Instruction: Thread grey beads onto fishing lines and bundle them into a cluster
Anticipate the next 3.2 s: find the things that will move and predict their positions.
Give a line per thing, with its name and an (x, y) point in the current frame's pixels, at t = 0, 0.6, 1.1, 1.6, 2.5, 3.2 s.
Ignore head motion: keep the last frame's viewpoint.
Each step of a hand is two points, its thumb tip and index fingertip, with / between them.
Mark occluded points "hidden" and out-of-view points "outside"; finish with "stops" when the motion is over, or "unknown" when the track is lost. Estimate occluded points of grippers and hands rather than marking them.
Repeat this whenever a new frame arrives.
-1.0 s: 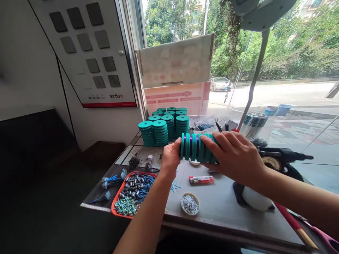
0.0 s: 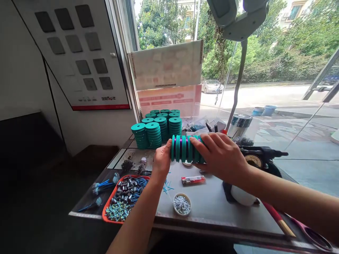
row of teal foam spools: (194, 150) (198, 148) (201, 147) (203, 150) stops
left hand: (172, 139)/(170, 156) (174, 137)/(172, 152) (176, 134)/(171, 150) (166, 164)/(163, 166) (173, 187)/(168, 186) (168, 163)/(155, 149)
right hand: (194, 157)/(191, 139) (193, 156)/(189, 140) (192, 158)/(187, 136) (304, 173)/(281, 171) (306, 208)/(292, 192) (282, 205)/(259, 177)

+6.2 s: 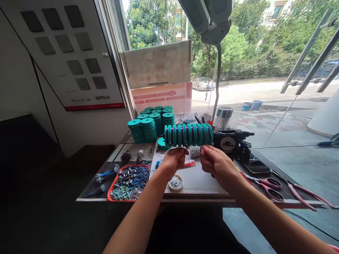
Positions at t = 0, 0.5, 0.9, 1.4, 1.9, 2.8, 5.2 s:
left hand: (189, 147)/(187, 154) (189, 177)/(184, 188) (199, 227)/(198, 232) (190, 207)/(204, 195) (200, 206)/(199, 222) (195, 209)/(201, 209) (197, 208)/(202, 207)
right hand: (199, 146)/(204, 155) (198, 174)/(203, 192) (195, 225)/(187, 241) unknown

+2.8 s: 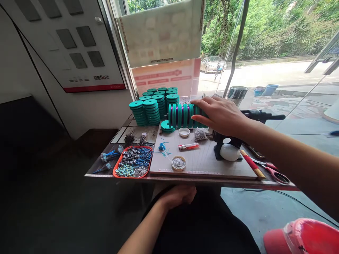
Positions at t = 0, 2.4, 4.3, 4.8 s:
right hand: (192, 117)/(192, 103) (186, 110)/(190, 105) (249, 126)/(253, 120) (258, 120)/(267, 113)

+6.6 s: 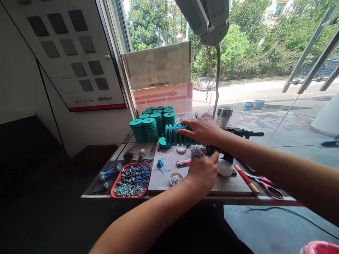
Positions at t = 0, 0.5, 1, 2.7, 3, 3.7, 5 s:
bundle of grey beads on wires: (106, 186) (106, 186) (106, 186) (141, 199) (158, 210) (159, 209) (154, 212)
left hand: (211, 167)/(214, 164) (220, 176)/(219, 167) (169, 152)/(168, 150) (142, 202)/(142, 204) (162, 211)/(164, 217) (165, 211)/(165, 217) (163, 214)/(164, 218)

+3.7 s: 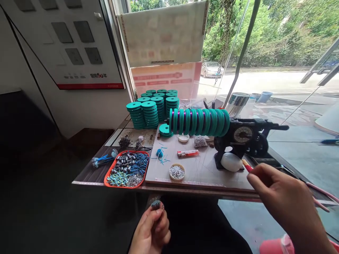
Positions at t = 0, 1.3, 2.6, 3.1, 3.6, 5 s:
bundle of grey beads on wires: (156, 205) (149, 208) (146, 213) (147, 213) (149, 221) (149, 224)
left hand: (163, 209)/(162, 213) (160, 211)/(161, 214) (153, 214)/(154, 220) (156, 214)/(154, 222) (159, 215)/(156, 228) (160, 215)/(159, 224)
right hand: (247, 172)/(252, 180) (237, 185)/(245, 190) (176, 225)/(175, 235) (174, 223)/(172, 233) (173, 220)/(170, 232) (171, 221)/(169, 233)

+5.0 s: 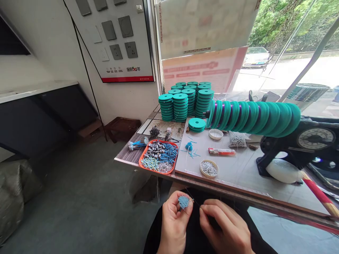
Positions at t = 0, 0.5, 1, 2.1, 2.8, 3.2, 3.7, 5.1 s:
bundle of grey beads on wires: (183, 202) (182, 202) (172, 194) (173, 194) (175, 193) (175, 193) (176, 193) (179, 197)
left hand: (193, 198)/(190, 206) (193, 199)/(191, 204) (178, 189)/(182, 200) (183, 192)/(178, 203) (185, 194)/(180, 203) (186, 195)/(185, 200) (186, 195)/(186, 200) (187, 198)/(190, 204)
right hand: (205, 207)/(203, 216) (204, 206)/(201, 209) (195, 208)/(196, 220) (202, 213)/(198, 219) (204, 212)/(200, 221) (204, 212)/(200, 222) (203, 211)/(200, 218) (197, 208)/(195, 201)

